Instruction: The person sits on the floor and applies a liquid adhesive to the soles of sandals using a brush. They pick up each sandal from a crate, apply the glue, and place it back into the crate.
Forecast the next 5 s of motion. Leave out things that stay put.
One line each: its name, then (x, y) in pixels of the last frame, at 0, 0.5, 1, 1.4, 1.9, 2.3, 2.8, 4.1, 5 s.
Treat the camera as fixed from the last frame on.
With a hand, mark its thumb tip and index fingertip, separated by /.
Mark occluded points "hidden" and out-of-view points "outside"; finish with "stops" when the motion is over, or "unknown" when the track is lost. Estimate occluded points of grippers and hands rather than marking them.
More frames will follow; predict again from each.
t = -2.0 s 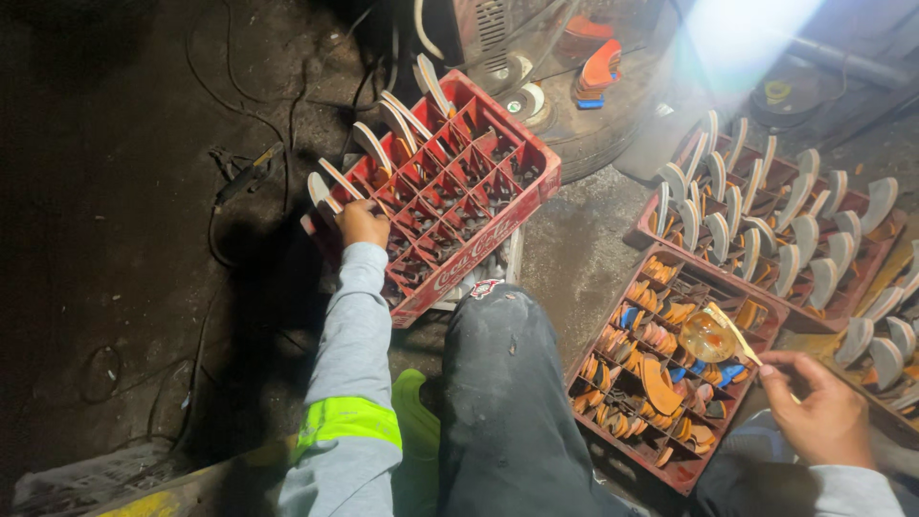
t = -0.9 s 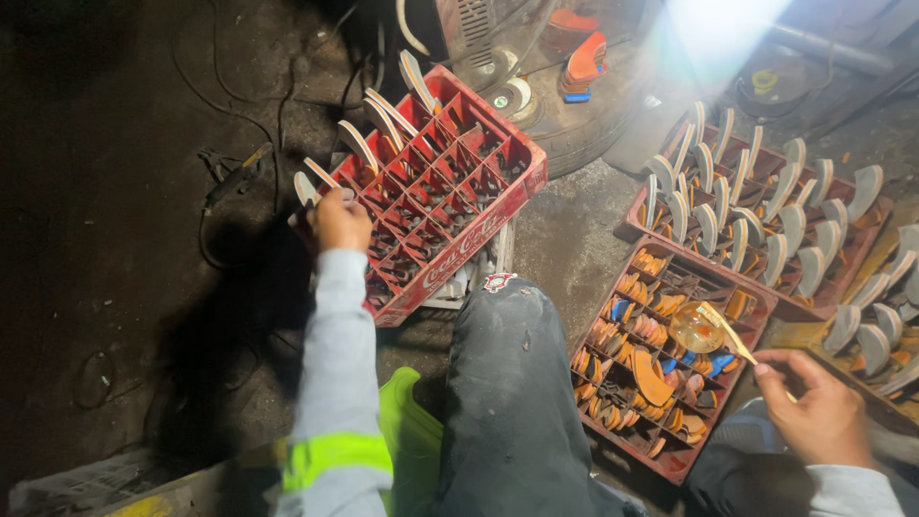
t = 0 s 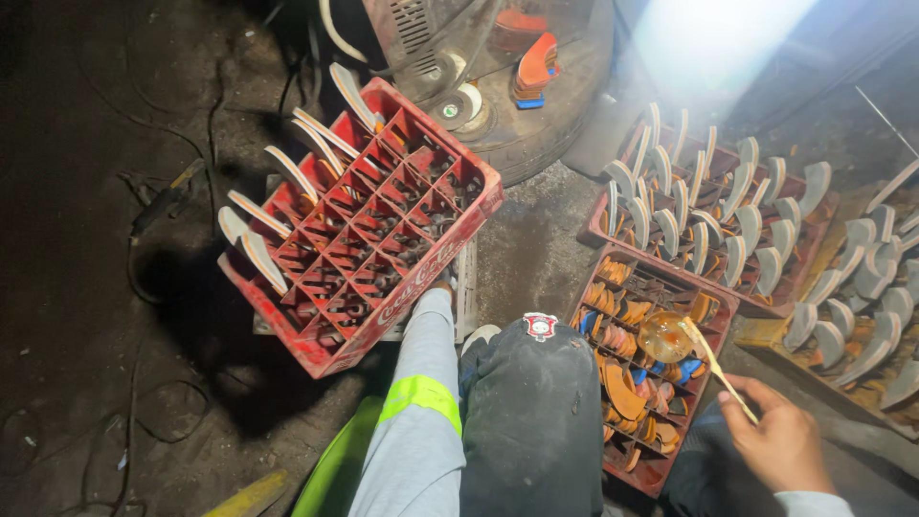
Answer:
glue toothbrush with pink handle: (715, 368) (706, 368) (702, 364) (705, 370) (702, 382) (696, 388) (706, 383) (693, 354) (780, 339)
curved gray layered sole piece: hidden hidden hidden (444, 284) (422, 348) (445, 362) (455, 459) (386, 366) (607, 354)
left hand: (448, 282)/(445, 280) (455, 281)/(443, 278) (459, 276)/(442, 271) (445, 306)/(415, 287) (430, 388)/(416, 353) (435, 410)/(429, 374) (409, 508)/(434, 469) (365, 417)/(387, 372) (577, 385)/(602, 363)
right hand: (726, 399)/(730, 382) (714, 392)/(717, 375) (714, 392)/(717, 371) (714, 402)/(720, 378) (715, 414)/(718, 385) (710, 421)/(710, 395) (721, 418)/(721, 391) (707, 383)/(707, 356) (796, 369)/(777, 355)

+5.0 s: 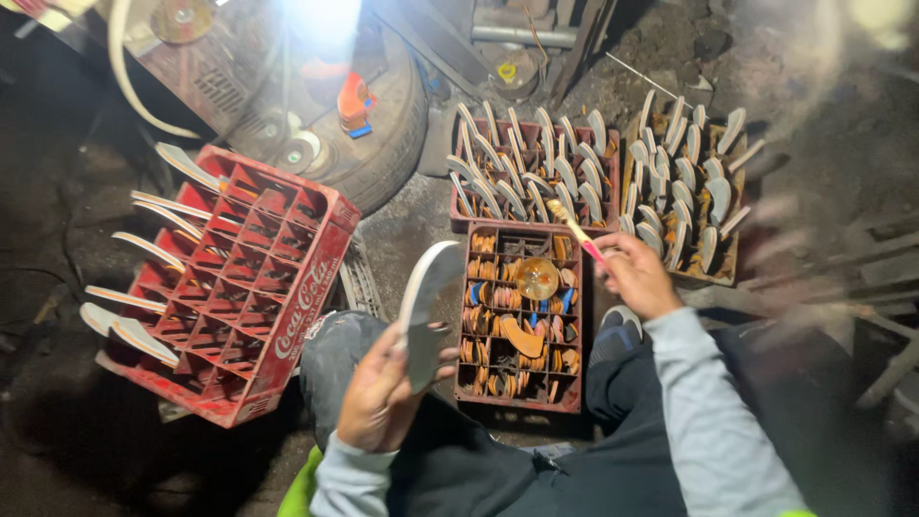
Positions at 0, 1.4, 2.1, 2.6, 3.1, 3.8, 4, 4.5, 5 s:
glue toothbrush with pink handle: (584, 240) (540, 295) (560, 297) (558, 296) (602, 254) (557, 288) (548, 292) (548, 284) (584, 266)
curved gray layered sole piece: (421, 309) (506, 305) (479, 293) (486, 295) (496, 300) (504, 301) stops
left hand: (399, 344)/(426, 318) (485, 331)/(513, 311) (465, 322)/(488, 298) (472, 322)/(496, 300) (478, 318)/(502, 302) (491, 324)/(515, 303) stops
right hand: (602, 258)/(589, 253) (566, 310)/(560, 298) (577, 310)/(568, 299) (575, 307)/(566, 296) (625, 280)/(609, 266) (576, 310)/(569, 297) (569, 310)/(563, 297) (568, 301)/(560, 290) (592, 286)/(585, 278)

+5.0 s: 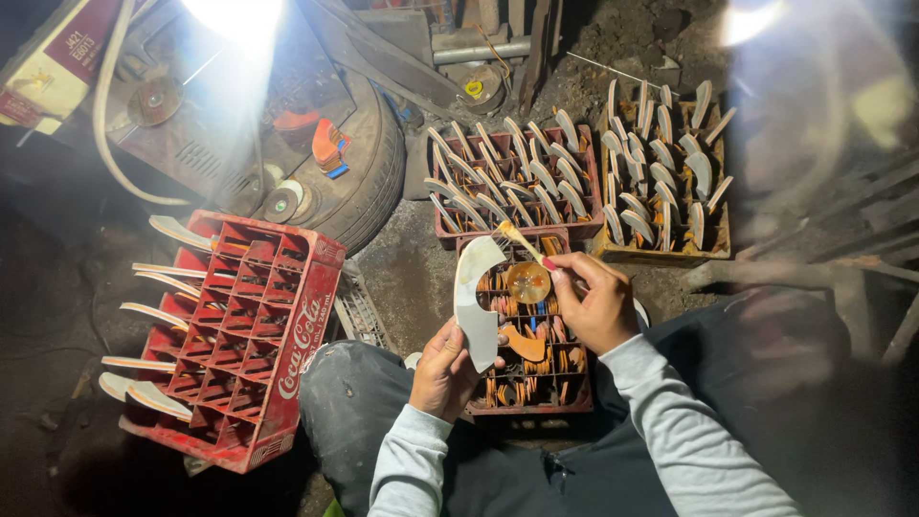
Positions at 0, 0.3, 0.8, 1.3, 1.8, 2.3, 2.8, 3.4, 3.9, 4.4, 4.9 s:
glue toothbrush with pink handle: (538, 256) (519, 261) (535, 267) (547, 258) (506, 300) (519, 292) (523, 298) (530, 284) (515, 273) (521, 268) (502, 307)
left hand: (456, 327)/(483, 307) (461, 329)/(488, 310) (450, 327)/(477, 305) (437, 321)/(465, 302) (437, 319)/(477, 314) (439, 317)/(478, 316) (442, 318)/(479, 322) (448, 322)/(481, 317) (449, 325)/(479, 310) (437, 320)/(471, 313) (438, 318)/(475, 320)
right hand: (549, 273)/(542, 266) (541, 275)/(532, 267) (551, 279)/(542, 268) (564, 273)/(556, 264) (541, 310)/(528, 298) (545, 305)/(536, 296) (549, 303)/(539, 292) (543, 294)/(535, 285) (542, 287)/(533, 277) (541, 285)/(535, 273) (530, 318)/(518, 307)

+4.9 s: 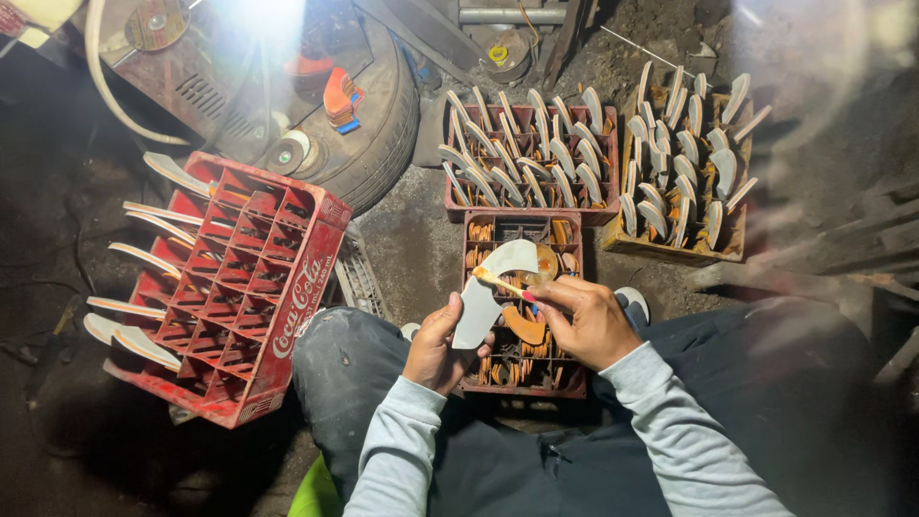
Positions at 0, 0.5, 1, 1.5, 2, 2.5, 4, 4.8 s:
glue toothbrush with pink handle: (517, 290) (548, 284) (551, 284) (552, 261) (546, 255) (563, 273) (579, 268) (561, 258)
curved gray layered sole piece: (480, 293) (478, 291) (478, 287) (477, 284) (479, 285) (445, 278) (466, 270) (501, 296)
left hand: (450, 293)/(487, 300) (448, 293)/(485, 299) (447, 292)/(485, 297) (455, 303)/(487, 298) (458, 306)/(486, 293) (447, 315)/(455, 275) (464, 311)/(463, 291) (468, 308)/(480, 309)
right hand: (545, 305)/(534, 292) (574, 297)/(564, 285) (577, 294)/(569, 284) (578, 278)/(572, 267) (567, 269)/(561, 259) (580, 290)/(576, 281) (597, 273)/(584, 273) (580, 276)/(579, 272)

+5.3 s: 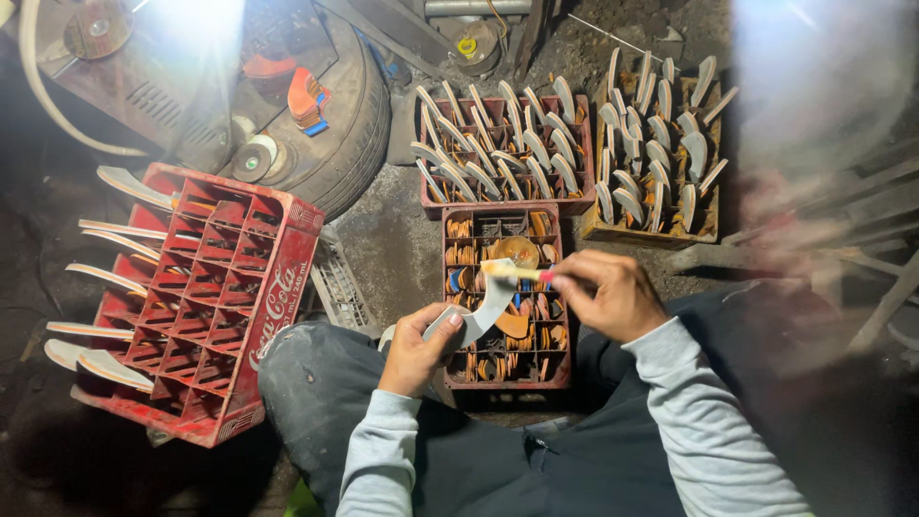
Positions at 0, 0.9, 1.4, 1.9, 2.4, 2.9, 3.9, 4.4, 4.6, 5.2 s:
glue toothbrush with pink handle: (531, 274) (543, 256) (531, 284) (510, 299) (559, 253) (532, 255) (566, 240) (547, 263) (544, 259) (549, 267)
small round glue cup: (514, 254) (514, 254) (514, 254) (514, 254) (514, 254) (514, 254) (514, 254) (520, 249) (521, 249) (520, 275)
curved gray layered sole piece: (490, 307) (481, 294) (473, 294) (469, 291) (426, 274) (445, 282) (450, 284) stops
left hand: (458, 316)/(467, 316) (449, 309)/(459, 307) (440, 307)/(454, 307) (438, 304)/(453, 303) (405, 292)/(420, 287) (416, 295)/(432, 293) (423, 298)/(436, 294) stops
right hand: (557, 276)/(554, 269) (557, 264)/(555, 259) (556, 292)/(552, 284) (537, 303)/(533, 295) (572, 265)/(568, 261) (548, 262)/(543, 257) (566, 262)/(573, 253) (555, 280)/(553, 262) (551, 283)/(549, 261) (561, 270)/(562, 269)

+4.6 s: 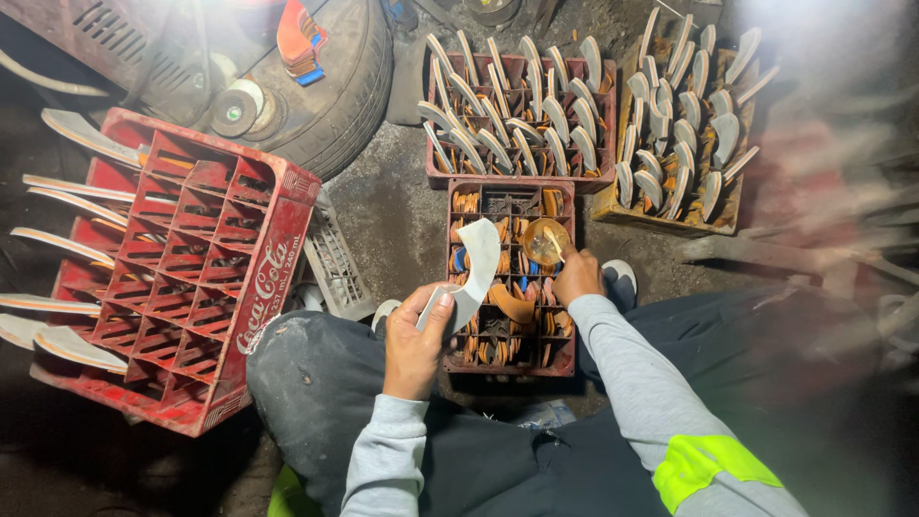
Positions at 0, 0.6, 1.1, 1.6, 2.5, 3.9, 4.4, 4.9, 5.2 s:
glue toothbrush with pink handle: (557, 248) (562, 257) (557, 258) (567, 262) (623, 190) (575, 281) (554, 265) (566, 282) (561, 268)
small round glue cup: (544, 241) (538, 268) (531, 268) (547, 267) (528, 267) stops
curved gray layered sole piece: (477, 279) (476, 278) (480, 264) (521, 264) (505, 255) (521, 259) (521, 255) (513, 253) (513, 249)
left hand: (446, 295)/(459, 290) (447, 294)/(457, 289) (460, 278)/(471, 273) (508, 270)/(507, 267) (491, 261)/(494, 260) (480, 260)/(498, 268) (480, 258)/(498, 265) stops
right hand: (563, 275)/(563, 251) (574, 261)/(574, 260) (568, 262)/(564, 261) (580, 265)/(574, 263) (639, 211)/(627, 199) (599, 285)/(585, 269) (597, 281)/(580, 262) (605, 285)/(586, 267) (596, 280)/(580, 261)

